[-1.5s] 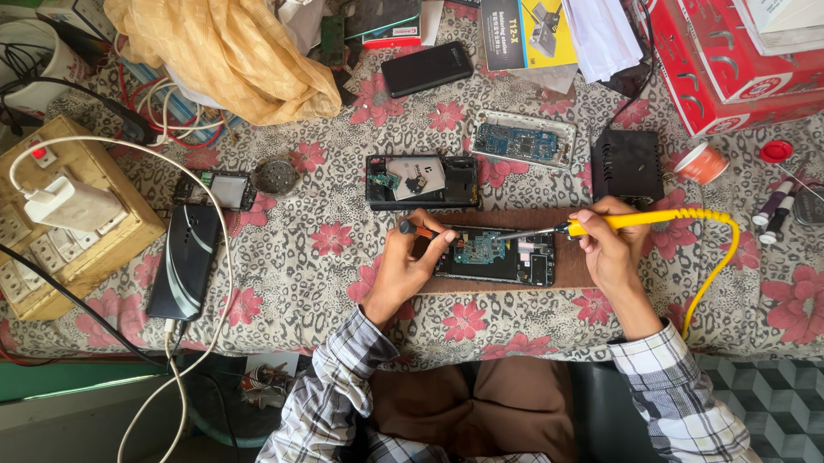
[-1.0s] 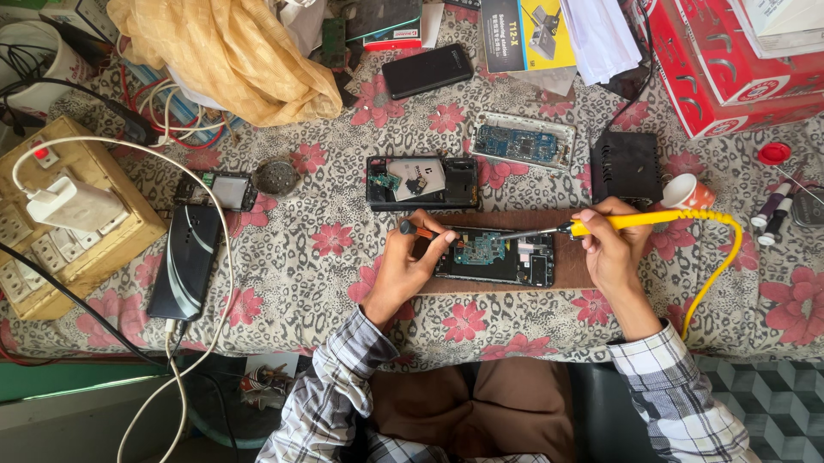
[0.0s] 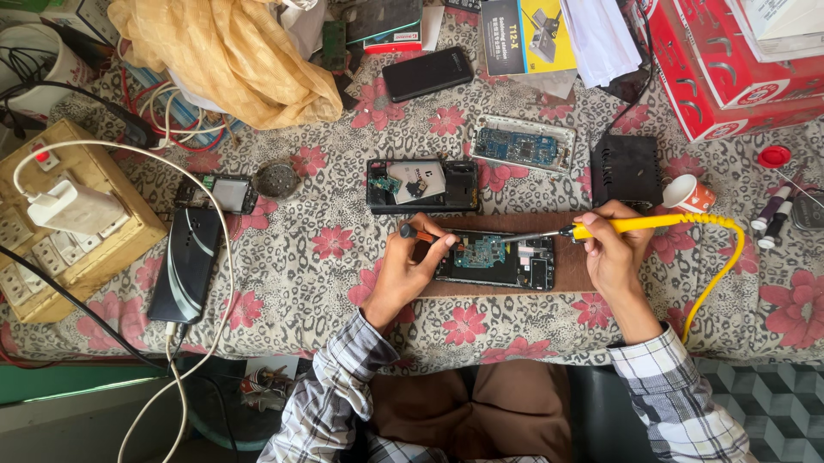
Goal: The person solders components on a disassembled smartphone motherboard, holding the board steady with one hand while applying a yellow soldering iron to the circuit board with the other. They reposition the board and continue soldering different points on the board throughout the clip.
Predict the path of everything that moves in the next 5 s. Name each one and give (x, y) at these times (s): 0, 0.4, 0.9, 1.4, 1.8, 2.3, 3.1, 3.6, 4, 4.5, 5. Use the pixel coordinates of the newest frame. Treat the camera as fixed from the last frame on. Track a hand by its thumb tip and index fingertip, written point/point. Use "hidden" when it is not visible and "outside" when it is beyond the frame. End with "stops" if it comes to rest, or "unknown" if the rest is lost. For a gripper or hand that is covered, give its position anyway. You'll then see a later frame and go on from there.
right hand: (589, 215)/(590, 223) (591, 216)/(594, 225) (589, 220)/(590, 228) (587, 221)/(587, 228) (583, 222)/(581, 226) (580, 225)/(574, 225) stops

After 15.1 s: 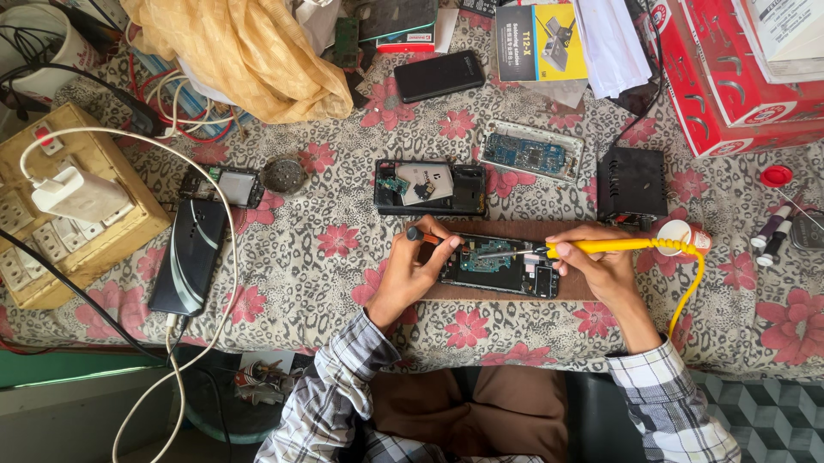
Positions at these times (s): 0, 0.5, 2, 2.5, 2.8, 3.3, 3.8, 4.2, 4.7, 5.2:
yellow soldering iron: (588, 247) (591, 245) (591, 246) (592, 245) (591, 247) (597, 244) (599, 243) (597, 244) (602, 241) (604, 240)
right hand: (562, 245)/(553, 241) (564, 243)/(556, 238) (565, 242)/(555, 241) (566, 242)/(558, 240) (565, 243)/(556, 241) (570, 239)/(562, 236) (573, 237)/(565, 237) (569, 239)/(562, 238) (577, 235)/(572, 236) (577, 234)/(572, 237)

